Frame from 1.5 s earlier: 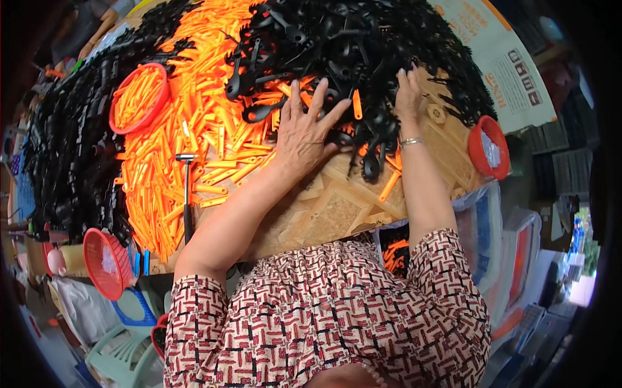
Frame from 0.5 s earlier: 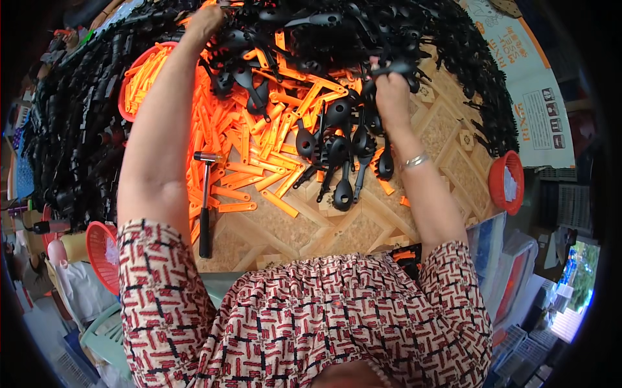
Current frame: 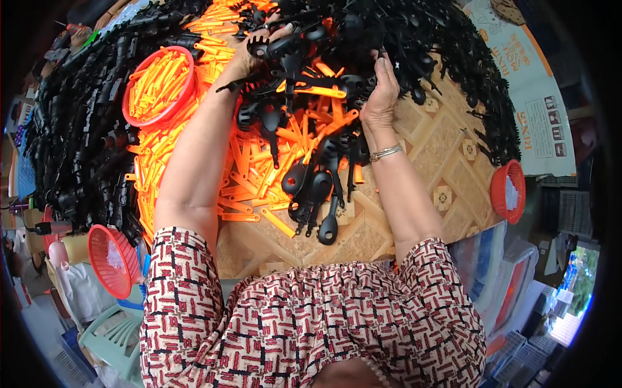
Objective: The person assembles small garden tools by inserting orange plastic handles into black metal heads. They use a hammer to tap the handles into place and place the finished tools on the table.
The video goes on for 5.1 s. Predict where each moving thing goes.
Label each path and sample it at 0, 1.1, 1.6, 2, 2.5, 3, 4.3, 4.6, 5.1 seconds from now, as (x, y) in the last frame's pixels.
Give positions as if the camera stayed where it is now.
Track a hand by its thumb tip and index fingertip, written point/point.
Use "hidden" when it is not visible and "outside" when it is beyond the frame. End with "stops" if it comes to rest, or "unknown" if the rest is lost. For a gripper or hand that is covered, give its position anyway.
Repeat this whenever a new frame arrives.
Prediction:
pile of black tool heads: (326, 48) (323, 105) (317, 71) (316, 69) (302, 78) (307, 102) stops
black toothed tool head: hidden (413, 195) (378, 199) (391, 152) (370, 129) (379, 183) (336, 207) (333, 207) (323, 209)
black toothed tool head: hidden hidden hidden hidden hidden (329, 137) (312, 163) stops
left hand: (281, 46)/(293, 26) (317, 182)/(335, 154) (286, 44)/(302, 29) (287, 66)/(306, 48) (240, 67)/(253, 48) (318, 160)/(331, 135) (301, 196)/(315, 189) (299, 200)/(315, 191) (291, 203)/(304, 193)
right hand: (381, 60)/(383, 46) (414, 174)/(405, 170) (374, 186)/(370, 185) (391, 121)/(391, 119) (364, 85)/(356, 78) (369, 166)/(365, 161) (326, 195)/(318, 194) (321, 199)/(314, 194) (314, 204)/(312, 197)

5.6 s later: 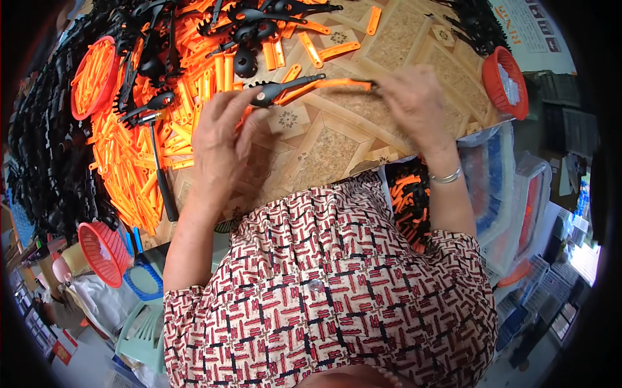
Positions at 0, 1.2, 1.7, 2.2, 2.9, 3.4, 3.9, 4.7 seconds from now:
black toothed tool head: (381, 88) (427, 80) stops
orange plastic handle: (345, 83) (386, 61) stops
black toothed tool head: (275, 90) (291, 139) (320, 103) (310, 130) (307, 148) (395, 87) (402, 101) (402, 101)
orange plastic handle: hidden (278, 107) (265, 117) (289, 137) (291, 145) (361, 84) (356, 87) (356, 87)
left hand: (264, 115)/(260, 90) (270, 119)/(269, 103) (262, 126)/(258, 119) (281, 144)/(283, 131) (283, 150)/(283, 142) (290, 132)/(291, 102) (273, 143)/(276, 121) (258, 72)/(229, 65)
right hand: (386, 94)/(379, 86) (314, 102)/(316, 96) (325, 106)/(335, 105) (313, 134)/(318, 144) (308, 151)/(316, 149) (386, 85)/(392, 76) (292, 29)/(305, 22) (363, 95)/(351, 102)

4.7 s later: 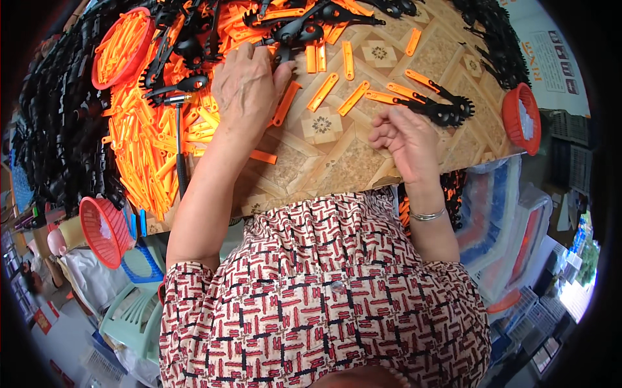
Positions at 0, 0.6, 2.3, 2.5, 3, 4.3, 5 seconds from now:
black toothed tool head: (284, 53) (305, 84) (352, 138) (353, 145) (351, 155) (403, 124) (392, 130)
orange plastic handle: hidden hidden (299, 120) (307, 132) (306, 142) (372, 100) (359, 110)
left hand: (294, 70)/(266, 58) (313, 102)/(299, 88) (288, 127)/(295, 110) (290, 135)/(297, 121) (291, 145)/(294, 135) (283, 82)/(292, 72) (304, 82)/(293, 77)
right hand: (392, 108)/(379, 113) (317, 74)/(309, 84) (336, 123)/(326, 136) (334, 133)/(325, 145) (332, 147)/(325, 159) (405, 135)/(406, 125) (395, 136)/(398, 127)

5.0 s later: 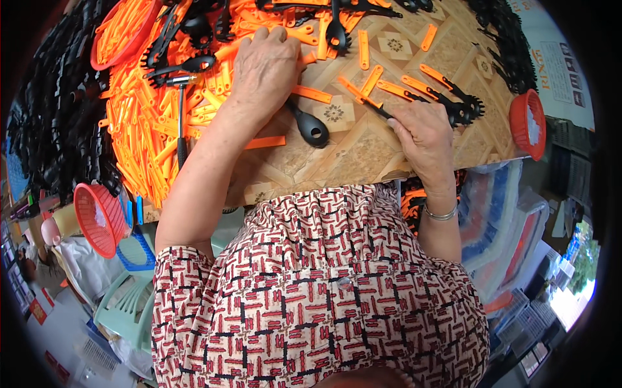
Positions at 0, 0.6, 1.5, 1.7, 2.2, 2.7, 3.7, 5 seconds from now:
black toothed tool head: (389, 116) (415, 127) stops
black toothed tool head: (337, 32) (339, 29) (313, 82) (314, 87) (316, 94) (341, 94) (444, 87) (444, 87)
orange plastic handle: (305, 59) (295, 53) (292, 84) (294, 89) (297, 92) (310, 88) hidden (404, 53)
black toothed tool head: (309, 125) (309, 125) (309, 125) (309, 125) (309, 125) (309, 125) (292, 106) (371, 120)
black toothed tool head: hidden hidden hidden hidden hidden hidden (281, 7) (297, 36)
left hand: (300, 61)/(289, 55) (294, 57)/(291, 46) (274, 92)/(281, 76) (277, 95)/(282, 80) (280, 96)/(289, 86) (294, 94)/(301, 70) (299, 133)/(290, 121) (284, 73)/(283, 62)
right hand: (393, 123)/(396, 114) (319, 17)/(342, 17) (313, 88)/(323, 88) (314, 94)/(322, 93) (313, 100)/(318, 102) (348, 92)/(352, 92) (298, 12)/(305, 5) (398, 64)/(348, 89)

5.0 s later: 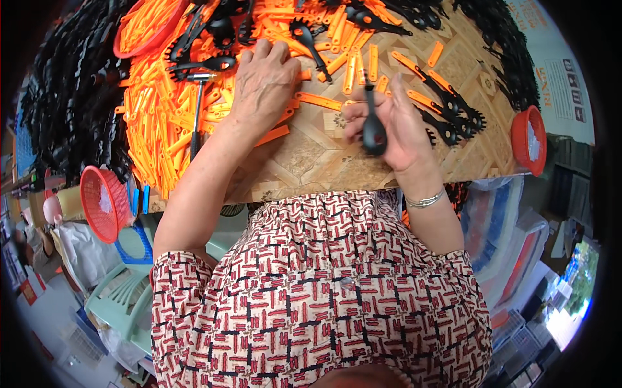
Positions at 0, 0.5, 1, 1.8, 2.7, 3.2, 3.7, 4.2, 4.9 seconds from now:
black toothed tool head: (373, 126) (355, 135) (351, 144) (353, 159) (355, 165) (338, 162) (346, 168) (421, 135) (427, 137)
orange plastic handle: (302, 76) (311, 94) (318, 123) (312, 142) (326, 154) (326, 156) (334, 163) (386, 127) (394, 126)
black toothed tool head: (306, 41) (306, 41) (306, 41) (306, 41) (306, 41) (306, 41) (306, 41) (306, 41) (310, 57)
left hand: (292, 77)/(292, 67) (297, 99)/(301, 85) (301, 124)/(314, 113) (306, 156)/(317, 141) (315, 159)/(324, 145) (315, 161)/(319, 150) (325, 166)/(329, 159) (306, 104)/(309, 91) (315, 135)/(318, 120)
right hand: (401, 75)/(353, 96) (345, 117)/(324, 117) (335, 129)/(314, 122) (339, 157)/(324, 161) (344, 157)/(330, 166) (341, 169)/(341, 170) (354, 165)/(342, 153) (422, 144)/(412, 122) (316, 59)/(310, 52)

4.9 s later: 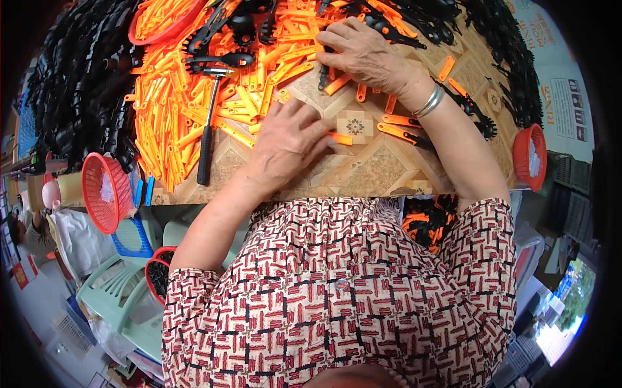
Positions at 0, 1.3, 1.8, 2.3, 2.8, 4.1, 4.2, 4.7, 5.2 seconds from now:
black toothed tool head: (327, 60) (358, 130) (353, 139) (352, 153) (384, 123) hidden hidden hidden hidden
orange plastic handle: hidden (318, 101) (325, 120) (333, 137) (356, 111) hidden hidden (432, 79) (432, 79)
black toothed tool head: hidden hidden hidden hidden hidden (361, 2) (360, 2) (383, 47) (378, 60)
orange plastic handle: hidden hidden hidden hidden hidden (307, 91) (308, 94) (329, 70) (324, 79)
left hand: (325, 137)/(329, 123) (318, 106)/(312, 92) (306, 123)/(314, 108) (310, 140)/(323, 127) (329, 112)/(337, 94) (295, 97)/(295, 89) (296, 93)/(296, 86) (324, 79)/(322, 59) (318, 89)/(319, 76)
right hand: (332, 63)/(326, 55) (344, 108)/(330, 113) (338, 134)/(335, 147) (329, 150)/(338, 165) (383, 126)/(384, 119) (359, 10)/outside (358, 8)/outside (368, 43)/(354, 46) (358, 58)/(342, 56)

